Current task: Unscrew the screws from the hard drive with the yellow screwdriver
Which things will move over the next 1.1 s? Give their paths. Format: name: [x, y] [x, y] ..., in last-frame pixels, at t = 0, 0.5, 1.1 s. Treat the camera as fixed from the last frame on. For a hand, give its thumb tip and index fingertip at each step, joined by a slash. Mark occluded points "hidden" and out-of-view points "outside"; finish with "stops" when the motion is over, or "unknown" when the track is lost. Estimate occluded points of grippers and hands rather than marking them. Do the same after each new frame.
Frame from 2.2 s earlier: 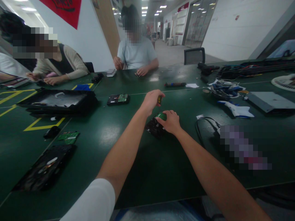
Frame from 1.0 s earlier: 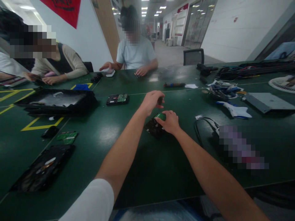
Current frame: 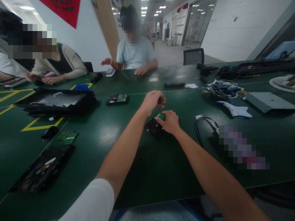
yellow and black screwdriver: [160, 102] [156, 99] [155, 97]
left hand: [164, 93]/[165, 96] [158, 89]/[160, 92] [156, 87]/[158, 90]
right hand: [157, 116]/[163, 113] [157, 116]/[163, 113] [161, 111]/[162, 113]

